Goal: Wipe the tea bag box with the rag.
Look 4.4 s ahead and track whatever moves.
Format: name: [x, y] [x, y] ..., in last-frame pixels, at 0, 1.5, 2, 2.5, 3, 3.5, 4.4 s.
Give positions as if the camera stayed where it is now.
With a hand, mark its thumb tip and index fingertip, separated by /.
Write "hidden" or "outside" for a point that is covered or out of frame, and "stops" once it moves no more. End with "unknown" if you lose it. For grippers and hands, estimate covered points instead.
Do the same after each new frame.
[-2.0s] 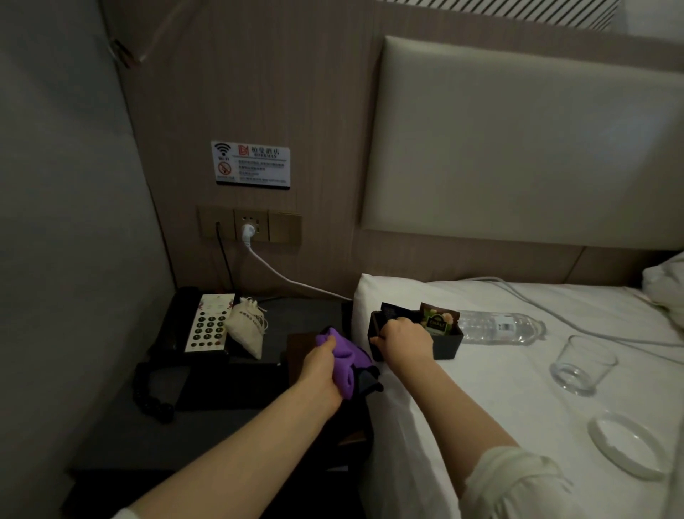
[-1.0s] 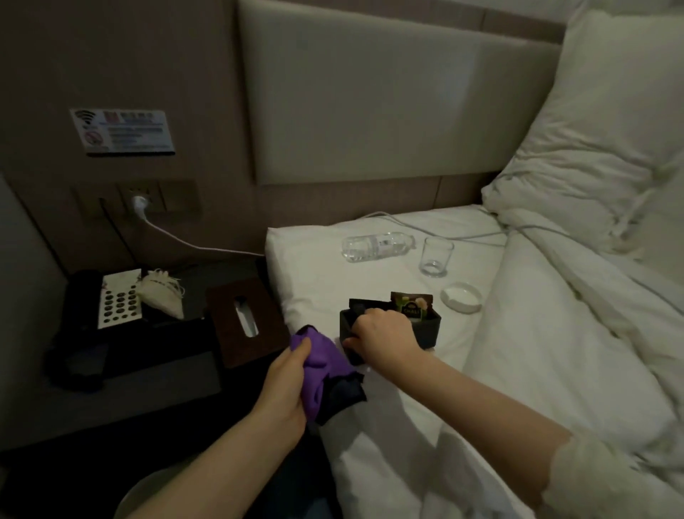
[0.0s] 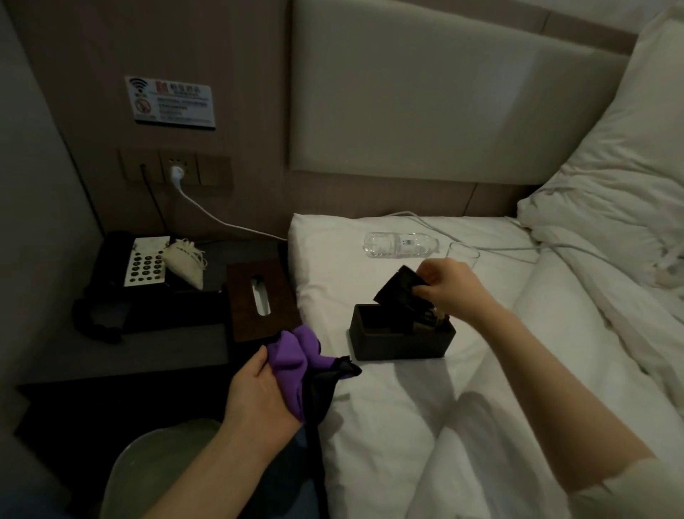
purple rag with black edging: [306, 371] [300, 357] [307, 365] [305, 369] [220, 370] outside [13, 451]
black tea bag box: [401, 334] [401, 334] [401, 334] [395, 332] [321, 295] outside outside
bunch of dark tea bag packets: [407, 296] [426, 294] [414, 391] stops
left hand: [272, 342]/[306, 335] [272, 326]/[305, 321] [279, 331]/[312, 326] [276, 334]/[310, 331] [181, 341]/[224, 331] outside outside
right hand: [418, 287]/[418, 283] [435, 278]/[429, 261] [414, 363]/[403, 354] [414, 356]/[400, 297] [341, 320]/[352, 267] [72, 414]/[112, 312] outside/[48, 394]

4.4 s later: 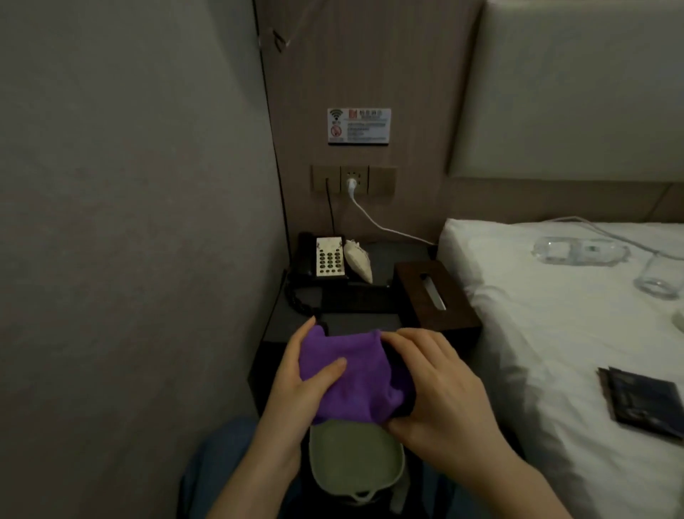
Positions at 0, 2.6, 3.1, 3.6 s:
purple rag with black edging: [355, 377] hidden [353, 326] [351, 314]
black tea bag box: [402, 383] hidden hidden [382, 293]
left hand: [345, 357]/[318, 315] [345, 354]/[336, 332] [350, 325]/[349, 339] [364, 316]/[378, 336]

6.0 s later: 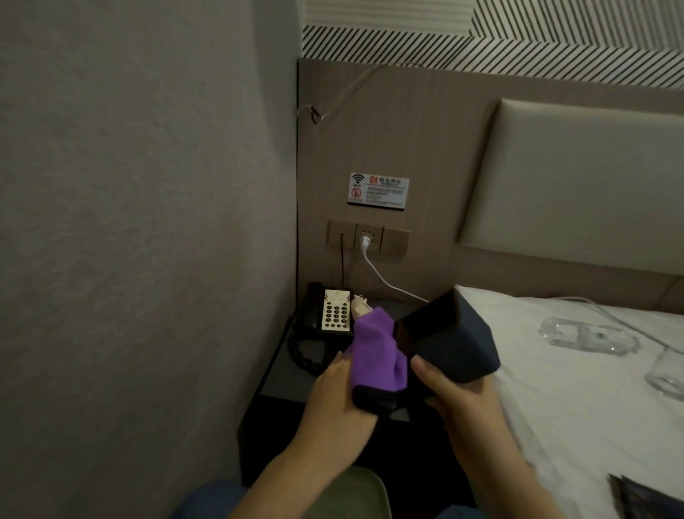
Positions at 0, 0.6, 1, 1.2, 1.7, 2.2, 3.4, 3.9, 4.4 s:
purple rag with black edging: [377, 362] [396, 404] [378, 414] [375, 413] [385, 401] [373, 395] hidden hidden [381, 376]
black tea bag box: [444, 345] [438, 351] [431, 372] [427, 373] [431, 364] [415, 384] [433, 388] [434, 389] [391, 419]
left hand: [385, 377]/[395, 374] [391, 403]/[398, 416] [374, 413]/[391, 397] [375, 422]/[391, 391] [385, 392]/[370, 397] [383, 407]/[403, 344] unknown
right hand: [406, 364]/[428, 324] [411, 387]/[424, 343] [415, 371]/[422, 342] [425, 353]/[414, 341] [407, 363]/[412, 344] [421, 352]/[375, 372] [425, 403]/[453, 368] [394, 393]/[414, 366] [380, 402]/[394, 363]

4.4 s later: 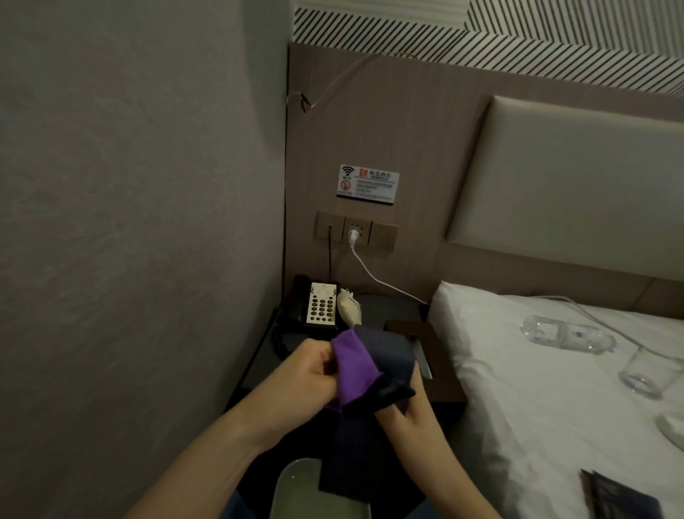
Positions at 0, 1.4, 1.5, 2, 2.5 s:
purple rag with black edging: [360, 372] [357, 391] [334, 371] [338, 335] [339, 362]
black tea bag box: [370, 415] [387, 427] [390, 412] [372, 419] [384, 417]
left hand: [360, 376]/[381, 381] [339, 360]/[350, 350] [307, 347]/[339, 347] [358, 353]/[372, 333] [369, 379]/[373, 376]
right hand: [359, 398]/[375, 359] [380, 403]/[361, 385] [383, 388]/[366, 388] [370, 377]/[355, 366] [383, 376]/[374, 348]

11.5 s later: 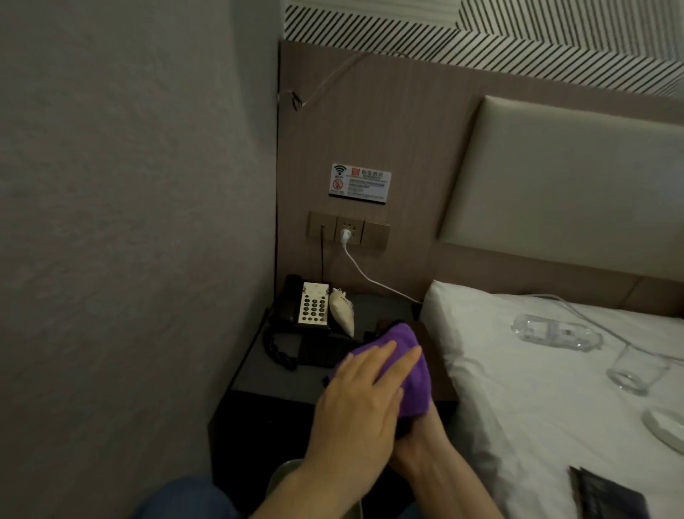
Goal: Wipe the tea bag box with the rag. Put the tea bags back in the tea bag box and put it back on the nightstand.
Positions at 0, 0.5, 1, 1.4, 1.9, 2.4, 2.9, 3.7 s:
purple rag with black edging: [404, 369] [381, 396] [360, 420] [445, 411] [517, 419] [515, 402] [516, 395] [515, 411]
black tea bag box: [402, 424] [395, 396] [388, 363] [551, 397] [631, 399] [608, 426] [625, 429] [625, 429]
bunch of dark tea bag packets: [610, 497] [610, 497] [610, 497] [610, 497] [610, 497] [610, 497] [610, 497] [629, 417]

